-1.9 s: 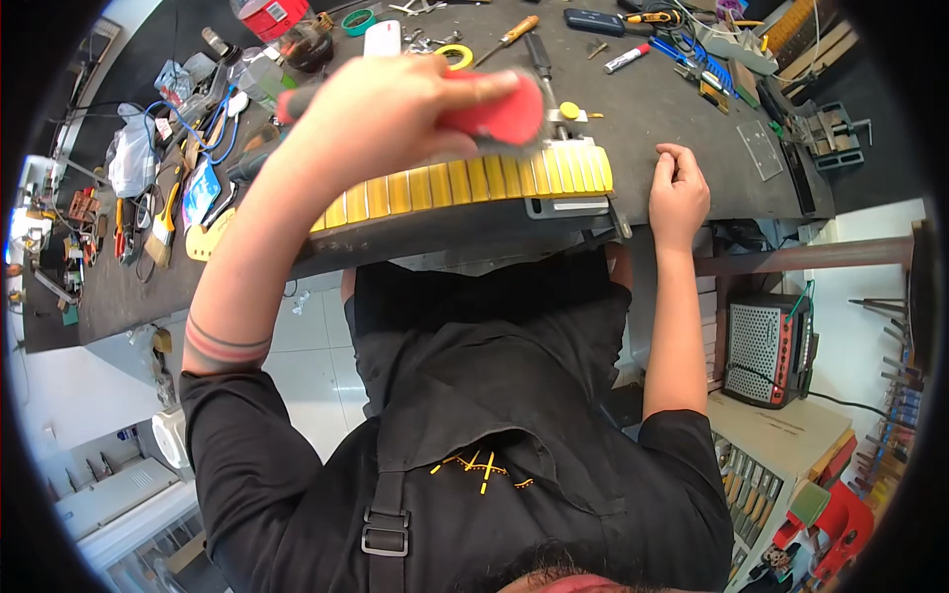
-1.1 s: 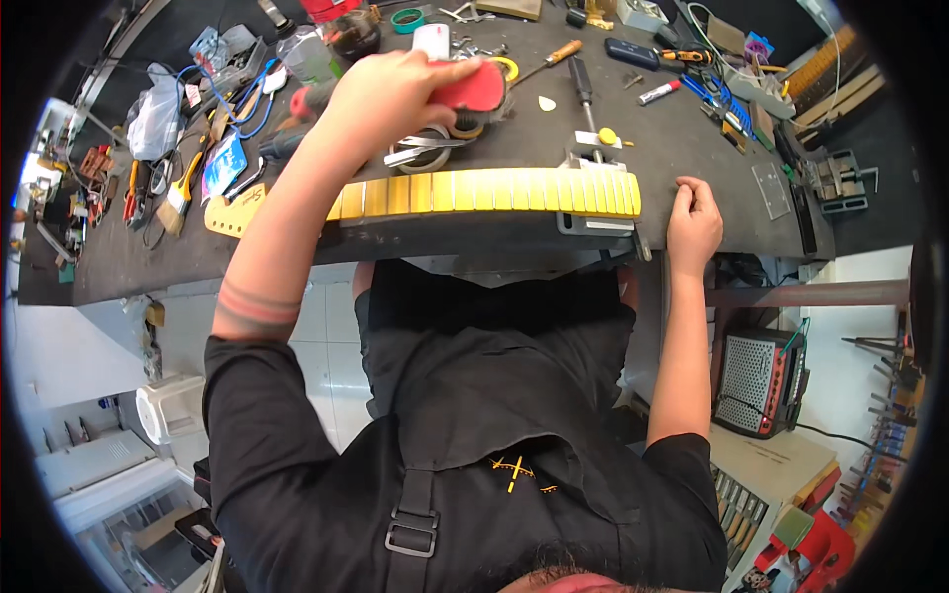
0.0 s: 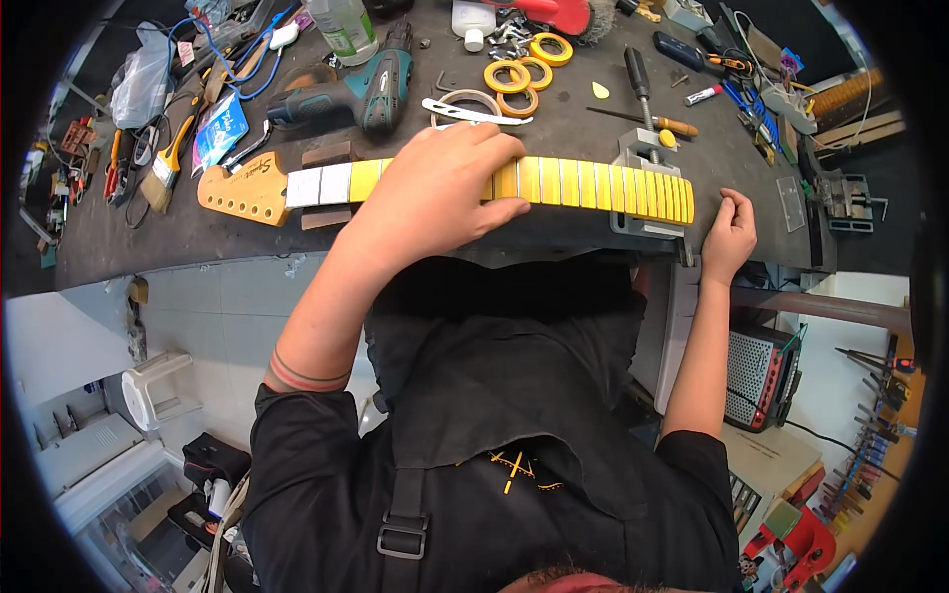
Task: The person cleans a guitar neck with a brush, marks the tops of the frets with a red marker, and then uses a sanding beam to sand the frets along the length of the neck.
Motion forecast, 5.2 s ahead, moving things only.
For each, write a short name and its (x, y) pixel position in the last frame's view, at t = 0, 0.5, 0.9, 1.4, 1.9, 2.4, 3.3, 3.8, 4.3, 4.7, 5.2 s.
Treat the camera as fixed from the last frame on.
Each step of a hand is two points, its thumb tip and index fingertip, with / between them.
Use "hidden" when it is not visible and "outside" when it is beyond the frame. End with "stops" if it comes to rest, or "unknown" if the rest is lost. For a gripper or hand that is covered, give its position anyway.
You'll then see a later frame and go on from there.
left hand: (517, 200)/(514, 153) (495, 198)/(494, 154) (486, 201)/(485, 153) (416, 205)/(406, 160) (412, 211)/(412, 162) (443, 225)/(444, 175) (441, 207)/(445, 164) (324, 197)/(304, 163) (356, 213)/(301, 151) (350, 226)/(313, 119) (349, 227)/(309, 135)
right hand: (730, 197)/(725, 191) (731, 199)/(726, 192) (731, 200)/(725, 193) (731, 200)/(726, 192) (732, 200)/(727, 191) (733, 199)/(727, 191) (735, 199)/(729, 190) (678, 190)/(672, 171) (476, 222)/(445, 166) (478, 216)/(446, 167) (428, 242)/(391, 201)

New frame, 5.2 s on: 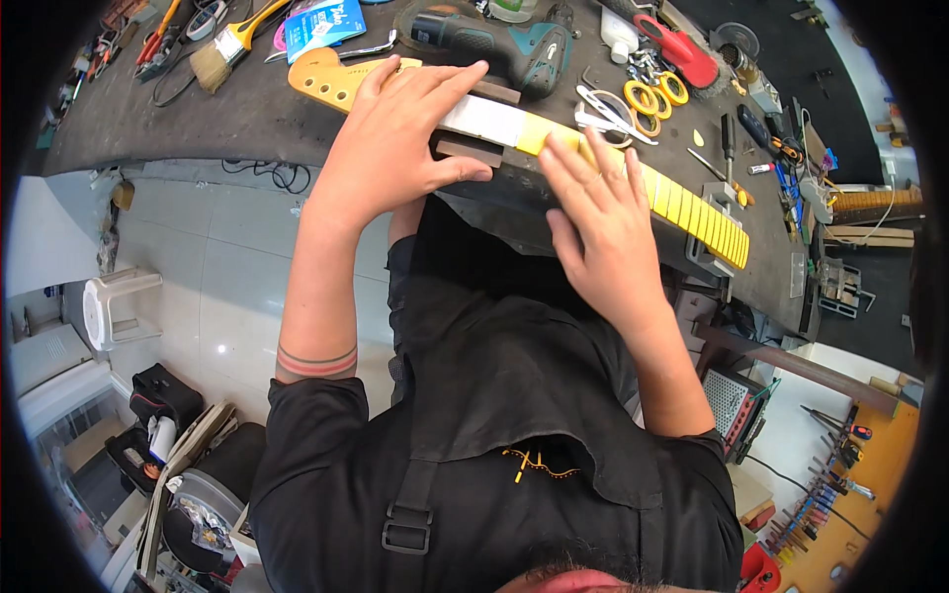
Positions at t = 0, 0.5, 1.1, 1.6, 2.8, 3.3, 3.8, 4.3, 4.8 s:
left hand: (486, 172)/(494, 63) (537, 187)/(561, 150) (541, 182)/(566, 133) (549, 172)/(569, 129) (521, 163)/(536, 119) (509, 160)/(520, 112) (515, 162)/(517, 112) (495, 153)/(498, 111) (488, 146)/(478, 106)
right hand: (562, 215)/(549, 164) (708, 250)/(705, 236) (751, 235)/(748, 227) stops

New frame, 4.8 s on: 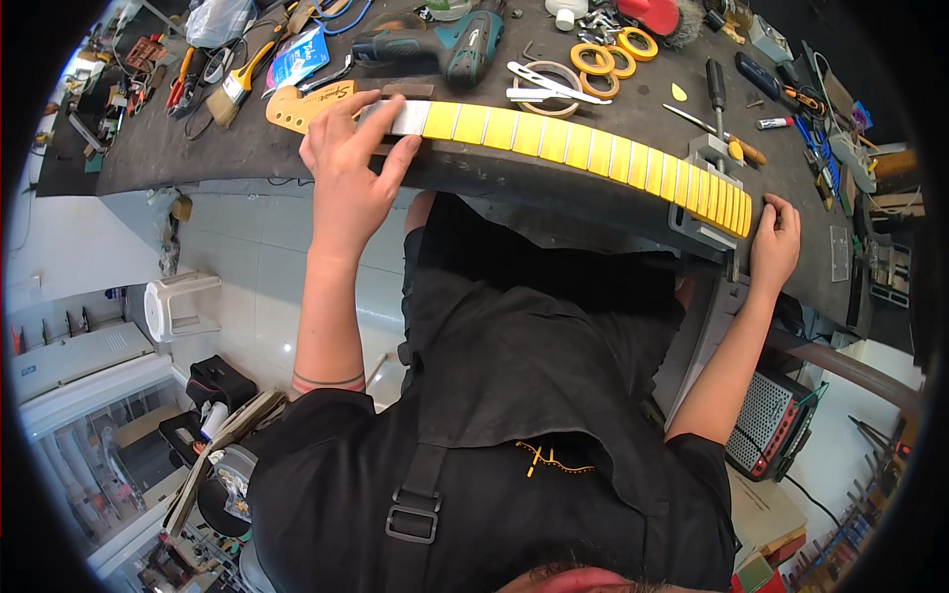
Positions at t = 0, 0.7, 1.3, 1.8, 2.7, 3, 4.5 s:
white marker with red tip: (774, 123) (774, 123) (774, 123) (809, 155) (731, 348) (715, 332) (665, 141)
red marker cap: (787, 122) (787, 122) (787, 122) (791, 169) (713, 339) hidden (801, 203)
left hand: (414, 140)/(399, 108) (391, 147)/(396, 127) (507, 216)/(526, 201) (519, 262)/(532, 253) (600, 315)/(616, 304) (681, 362)/(688, 336) (666, 145)/(670, 145)

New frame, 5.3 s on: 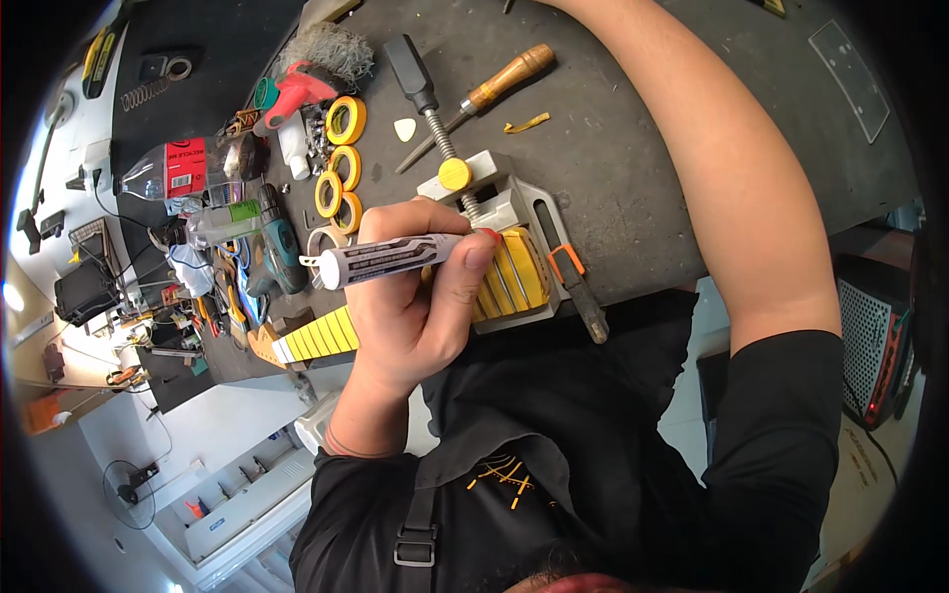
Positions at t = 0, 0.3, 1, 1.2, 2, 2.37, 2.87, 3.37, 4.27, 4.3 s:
white marker with red tip: (403, 255) (405, 261) (424, 308) (438, 332) (382, 263) (397, 244) (382, 258) (386, 259) (417, 326) (421, 333)
left hand: (483, 242)/(457, 232) (484, 244)/(454, 229) (506, 277)/(469, 253) (518, 299)/(483, 275) (454, 254)/(425, 236) (474, 235)/(450, 223) (457, 245)/(428, 229) (460, 246)/(426, 227) (490, 289)/(462, 272) (494, 295)/(469, 282)

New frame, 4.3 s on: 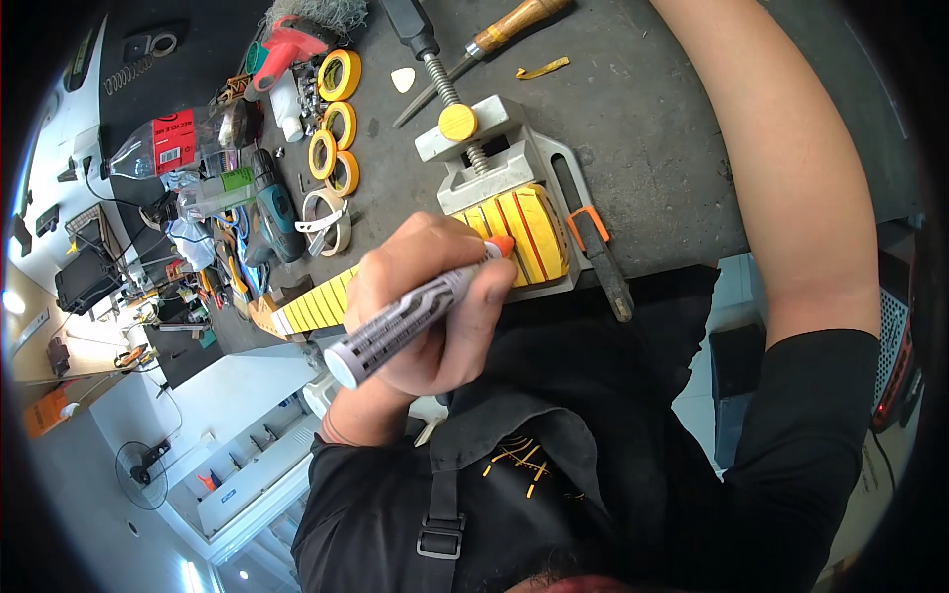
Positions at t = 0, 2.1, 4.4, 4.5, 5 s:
white marker with red tip: (418, 310) (353, 248) (435, 403) (444, 437) (494, 440)
left hand: (507, 265)/(476, 249) (409, 221)/(395, 207) (502, 358)/(477, 345) (513, 382)/(485, 368) (535, 418)/(505, 408)

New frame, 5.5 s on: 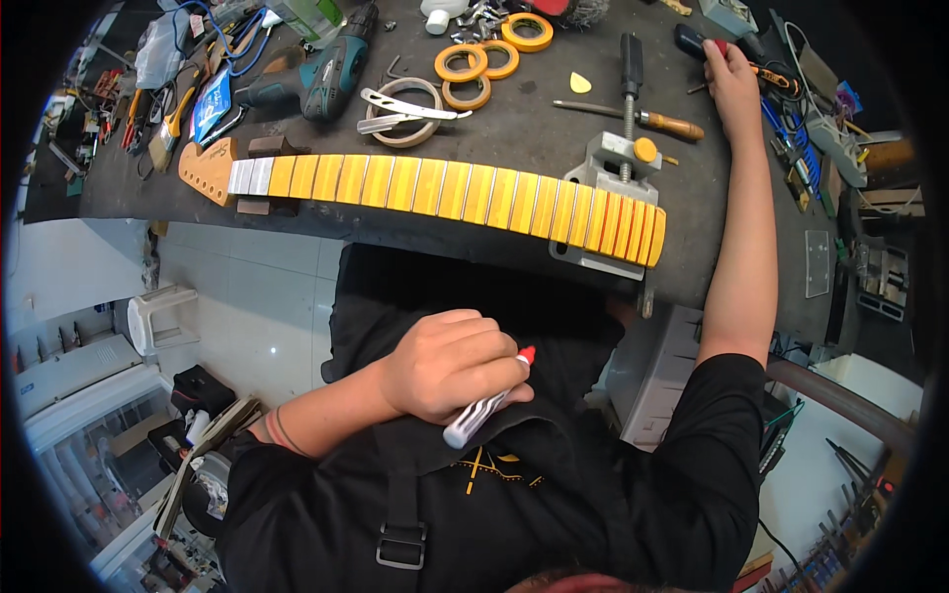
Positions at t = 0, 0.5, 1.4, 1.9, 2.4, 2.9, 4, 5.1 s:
white marker with red tip: (486, 403) (272, 181) (283, 179) (300, 370) (301, 441) (650, 268) (738, 139) (738, 139)
red marker cap: (722, 47) (726, 50) (764, 62) (503, 356) (411, 434) (677, 301) (752, 172) (752, 172)
long brown sanding beam: (838, 397) (838, 397) (838, 397) (838, 397) (838, 397) (838, 397) (838, 397) (862, 450)
left hand: (528, 387)/(521, 365) (297, 152)/(292, 132) (279, 178)/(283, 130) (314, 342)/(327, 321) (340, 423)/(340, 411) (486, 401)/(511, 339) (434, 259)/(426, 253) (324, 166)/(329, 128)
right hand: (705, 42)/(703, 54) (712, 45)/(706, 52) (748, 57)/(739, 55) (513, 366)/(509, 331) (429, 430)/(419, 445) (688, 300)/(683, 283) (827, 305)/(832, 306) (845, 398)/(835, 397)

